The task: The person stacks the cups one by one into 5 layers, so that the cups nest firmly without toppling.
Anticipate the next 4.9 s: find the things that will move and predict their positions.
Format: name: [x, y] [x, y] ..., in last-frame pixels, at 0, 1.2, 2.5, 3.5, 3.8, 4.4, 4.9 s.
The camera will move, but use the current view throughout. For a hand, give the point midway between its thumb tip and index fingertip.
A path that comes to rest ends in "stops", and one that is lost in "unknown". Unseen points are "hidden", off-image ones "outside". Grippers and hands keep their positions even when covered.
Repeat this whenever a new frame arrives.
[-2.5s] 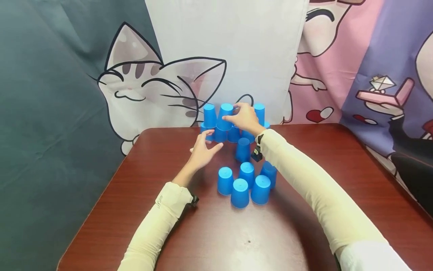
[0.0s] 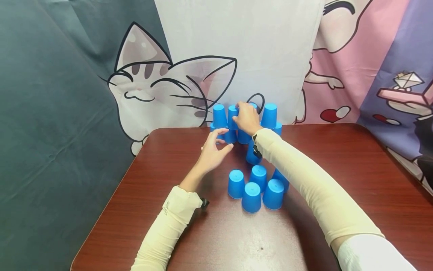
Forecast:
blue plastic cup: [236, 184] [236, 184] [237, 182] [234, 156] [234, 147] [229, 131] [229, 111]
blue plastic cup: [252, 154] [252, 154] [252, 154] [255, 151] [256, 151] [261, 131] [267, 112]
left hand: [229, 137] [237, 166] [237, 179] [233, 152] [232, 142] [226, 125] [225, 102]
right hand: [234, 111] [235, 109] [251, 135] [254, 144] [254, 142] [262, 120] [271, 97]

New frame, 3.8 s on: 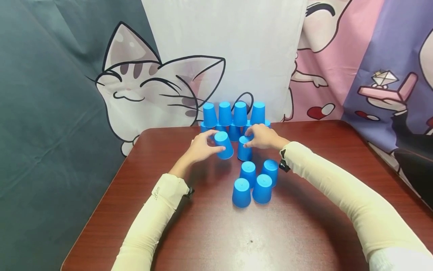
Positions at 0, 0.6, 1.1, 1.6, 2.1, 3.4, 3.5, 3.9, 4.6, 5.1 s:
blue plastic cup: [223, 145] [218, 130] [218, 110] [215, 99] [215, 95] [211, 95] [211, 102] [209, 103] [210, 94] [214, 95]
blue plastic cup: [245, 148] [249, 129] [254, 110] [252, 98] [253, 95] [253, 94] [254, 94] [252, 94] [252, 91] [247, 91]
left hand: [221, 140] [216, 124] [215, 101] [213, 90] [212, 87] [208, 89] [208, 90] [205, 89] [204, 81] [208, 83]
right hand: [244, 140] [250, 118] [258, 96] [256, 84] [257, 82] [257, 83] [257, 83] [255, 83] [256, 80] [250, 80]

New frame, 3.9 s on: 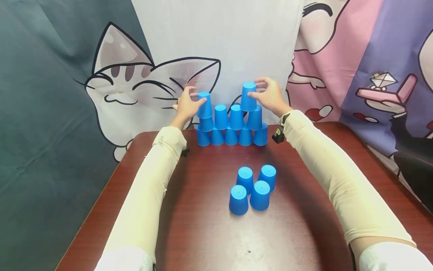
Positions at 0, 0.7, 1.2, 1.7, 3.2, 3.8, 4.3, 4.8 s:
blue plastic cup: [204, 105] [205, 97] [209, 98] stops
blue plastic cup: [248, 96] [248, 94] [242, 93] [234, 96] [229, 97] stops
left hand: [199, 91] [199, 83] [202, 85] [203, 88] [203, 111] [195, 116] [206, 129] [237, 155]
right hand: [252, 85] [252, 82] [246, 82] [236, 85] [232, 88] [242, 98] [253, 115] [262, 142]

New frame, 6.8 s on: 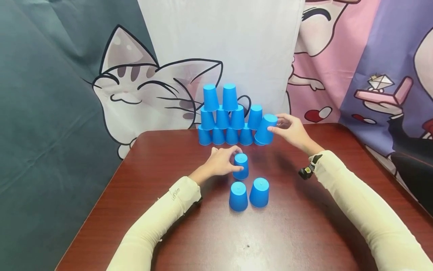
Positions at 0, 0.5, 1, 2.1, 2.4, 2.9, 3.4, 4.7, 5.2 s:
blue plastic cup: [266, 129] [260, 107] [252, 98] stops
blue plastic cup: [241, 166] [241, 166] [241, 166] [241, 166] [241, 166] [240, 165] [236, 152] [220, 96] [222, 79]
left hand: [243, 161] [242, 161] [243, 161] [243, 162] [242, 162] [242, 161] [236, 146] [217, 88] [217, 69]
right hand: [272, 122] [266, 98] [256, 89] [255, 91] [261, 95] [264, 117] [264, 163] [262, 188] [261, 190]

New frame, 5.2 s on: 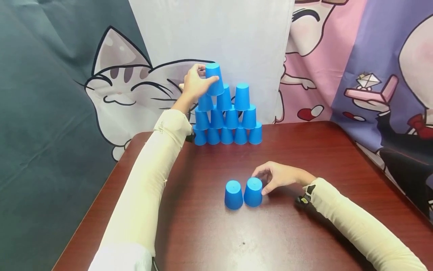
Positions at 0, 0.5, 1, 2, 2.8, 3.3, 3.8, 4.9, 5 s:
blue plastic cup: [214, 79] [211, 70] [212, 74] stops
blue plastic cup: [253, 192] [253, 192] [255, 191] [262, 115] [252, 91] [244, 81] [233, 72] [229, 74] [230, 74]
left hand: [210, 69] [207, 61] [208, 66] [204, 72] [199, 88] [199, 108] [224, 142] [234, 190] [234, 191]
right hand: [256, 188] [255, 189] [256, 188] [265, 108] [255, 81] [246, 71] [235, 64] [232, 67] [233, 67]

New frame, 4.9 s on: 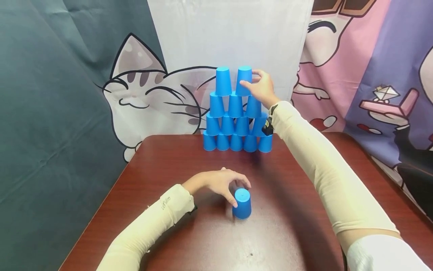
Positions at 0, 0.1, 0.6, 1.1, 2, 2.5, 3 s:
blue plastic cup: [242, 203] [242, 203] [242, 199] [242, 166] [238, 114] [235, 68] [237, 50]
left hand: [244, 197] [244, 198] [245, 196] [244, 160] [236, 103] [234, 56] [234, 37]
right hand: [247, 74] [248, 74] [256, 84] [260, 106] [260, 127] [252, 139] [252, 143]

